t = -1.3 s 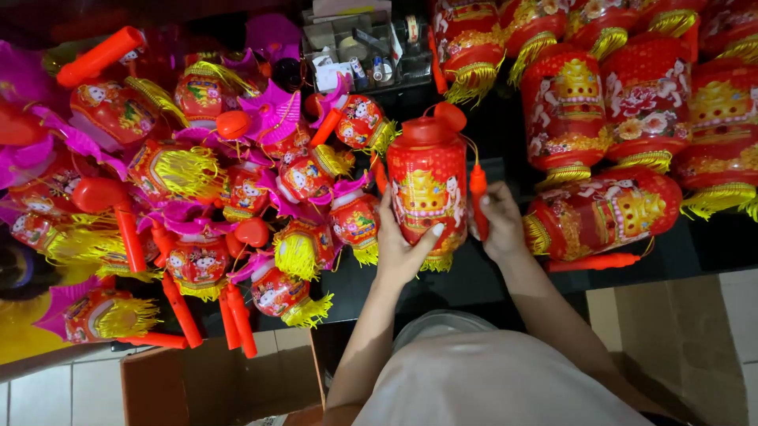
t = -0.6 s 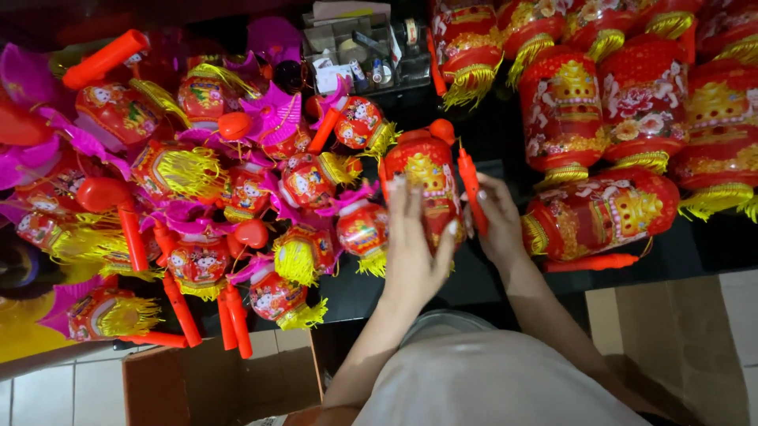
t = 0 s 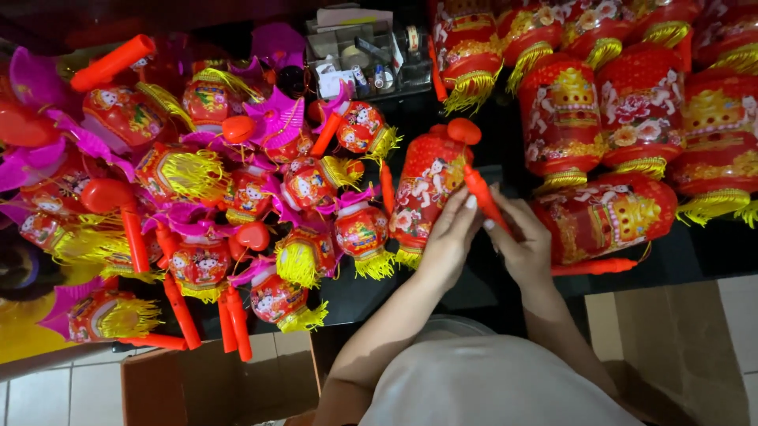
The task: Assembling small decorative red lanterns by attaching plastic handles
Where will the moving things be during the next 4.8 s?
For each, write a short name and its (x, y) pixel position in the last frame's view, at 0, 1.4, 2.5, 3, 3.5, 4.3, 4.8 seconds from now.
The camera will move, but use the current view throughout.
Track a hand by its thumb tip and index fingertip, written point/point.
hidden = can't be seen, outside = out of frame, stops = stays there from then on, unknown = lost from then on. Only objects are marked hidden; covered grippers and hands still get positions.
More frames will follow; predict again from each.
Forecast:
large red cylindrical lantern with yellow tassel: (431, 189) (421, 192) (466, 159) stops
red plastic lantern handle: (486, 199) (550, 189) (433, 199) (441, 206) (442, 203) (440, 201) (433, 199)
left hand: (473, 200)/(475, 180) (527, 152)/(541, 124) (419, 179)/(425, 169) (421, 188)/(423, 170) (422, 191)/(421, 173) stops
right hand: (488, 220)/(495, 192) (426, 243)/(498, 194) (444, 230)/(457, 224) (456, 223)/(457, 220) (467, 222)/(464, 223) (467, 221)/(459, 219) (468, 219)/(454, 223)

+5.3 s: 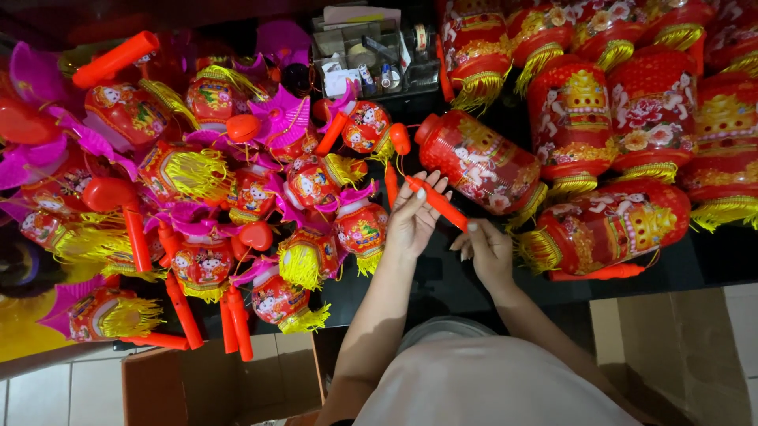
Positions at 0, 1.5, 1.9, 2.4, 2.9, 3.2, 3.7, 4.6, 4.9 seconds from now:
red plastic lantern handle: (439, 204) (423, 198) (424, 198) (428, 198) (427, 198) (427, 198) stops
blue and white battery: (386, 75) hidden hidden (426, 154) (429, 170) hidden hidden hidden hidden
left hand: (425, 192)/(423, 173) (409, 180)/(414, 188) (411, 179)/(415, 188) (418, 183)/(419, 185) (418, 183)/(417, 184) (417, 183)/(417, 185) (415, 181)/(414, 185) stops
right hand: (472, 223)/(457, 229) (389, 92)/(363, 70) (403, 83)/(380, 75) (431, 144)/(434, 129) (428, 164)/(427, 155) (411, 127)/(408, 123) (378, 77)/(370, 62) (379, 81)/(369, 49) (369, 70)/(352, 57)

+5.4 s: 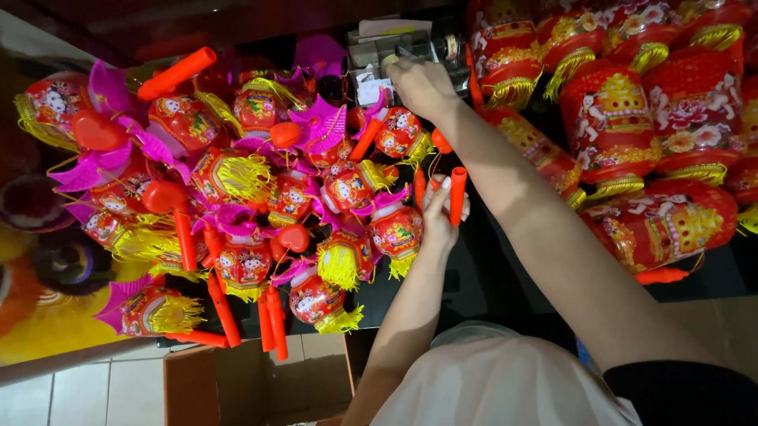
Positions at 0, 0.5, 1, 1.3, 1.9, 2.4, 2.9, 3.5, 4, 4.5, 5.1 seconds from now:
red plastic lantern handle: (457, 196) (457, 196) (460, 204) (464, 202) (470, 204) (467, 200) (491, 217) (480, 213) (485, 210) stops
blue and white battery: hidden (411, 55) (456, 176) (483, 173) (490, 180) (474, 174) hidden hidden hidden hidden hidden
left hand: (446, 181)/(448, 183) (447, 181)/(447, 184) (453, 187)/(453, 187) (455, 189)/(453, 189) (467, 193)/(460, 193) (456, 190)/(457, 192) (462, 186)/(466, 179) (459, 184)/(458, 177) (465, 185)/(459, 174) (459, 183)/(457, 170) (474, 185)/(467, 168)
right hand: (401, 77)/(394, 76) (414, 58)/(414, 40) (460, 168)/(456, 156) (493, 167)/(495, 157) (499, 170)/(499, 158) (474, 198)/(487, 170) (489, 218)/(492, 197) (478, 222)/(485, 208) (479, 216)/(488, 204) stops

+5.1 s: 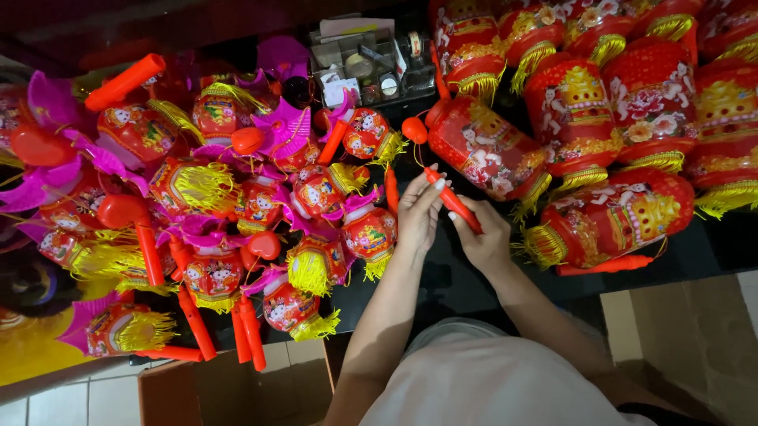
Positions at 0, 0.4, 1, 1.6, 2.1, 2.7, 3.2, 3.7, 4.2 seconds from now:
left hand: (441, 183)/(434, 166) (439, 188)/(436, 171) (440, 187)/(437, 173) (445, 191)/(444, 170) (443, 184)/(443, 169) (443, 188)/(450, 176) stops
right hand: (451, 213)/(456, 200) (455, 216)/(455, 201) (451, 213)/(458, 199) (462, 214)/(458, 203) (445, 213)/(453, 194) (460, 214)/(457, 210) (452, 218)/(455, 207) (466, 208)/(458, 209) (463, 210)/(451, 201)

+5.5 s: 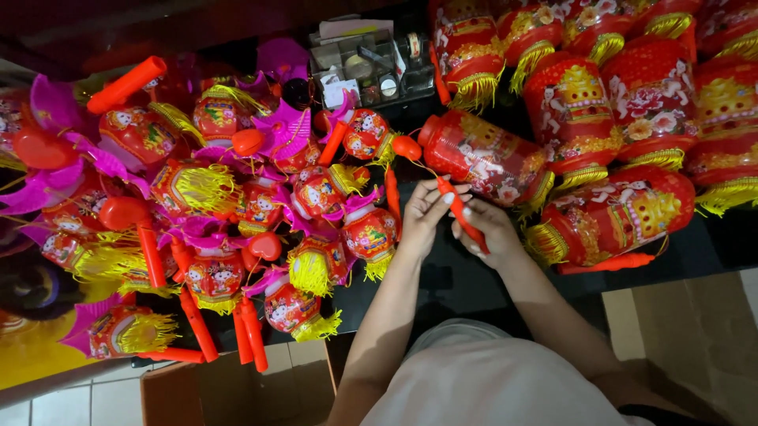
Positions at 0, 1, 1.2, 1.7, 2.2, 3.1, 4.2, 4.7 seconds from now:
large red cylindrical lantern with yellow tassel: (484, 159) (484, 159) (484, 159) (484, 159) (484, 159) (493, 219) (446, 212) (447, 216)
red plastic lantern handle: (462, 214) (453, 201) (458, 211) (455, 207) (453, 203) (571, 195) (482, 187) (487, 194)
left hand: (454, 196)/(450, 175) (445, 189)/(440, 172) (446, 192)/(444, 174) (444, 191)/(442, 174) (447, 193)/(442, 175) (475, 267)/(428, 169) (445, 214)/(419, 185) (439, 217)/(425, 188)
right hand: (463, 210)/(459, 212) (449, 213)/(456, 202) (464, 208)/(451, 214) (462, 210)/(454, 203) (447, 214)/(449, 198) (552, 215)/(548, 194) (481, 194)/(477, 171) (489, 193)/(482, 188)

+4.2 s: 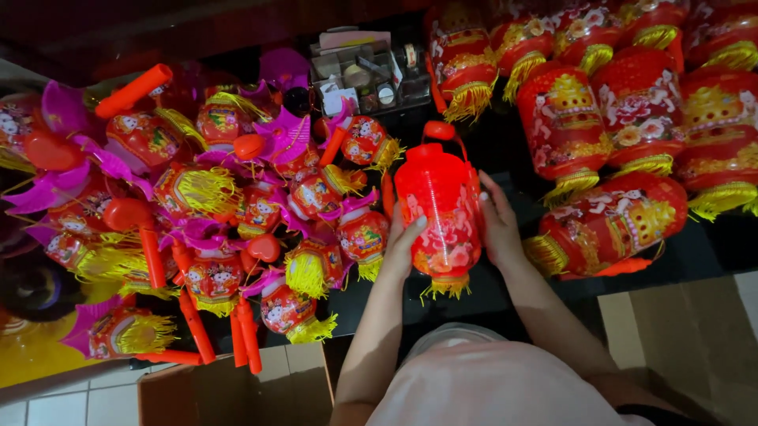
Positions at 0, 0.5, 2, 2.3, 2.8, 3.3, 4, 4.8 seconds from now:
large red cylindrical lantern with yellow tassel: (439, 213) (441, 217) (446, 228) (451, 246) (449, 279) (430, 226) (434, 216) (433, 194)
red plastic lantern handle: (475, 189) (481, 198) (497, 212) (502, 232) (510, 253) (500, 228) (490, 206) (491, 211)
left hand: (437, 214)/(414, 187) (431, 217)/(419, 190) (441, 284)/(415, 198) (447, 280)/(421, 207) (426, 302)/(429, 337) (412, 233)/(412, 203) (454, 217)/(393, 183) (498, 244)/(486, 231)
right hand: (474, 197)/(470, 174) (483, 197)/(476, 191) (484, 232)/(485, 212) (493, 244)/(490, 216) (519, 289)/(507, 271) (505, 224)/(502, 199) (494, 190)/(472, 199) (500, 234)/(500, 202)

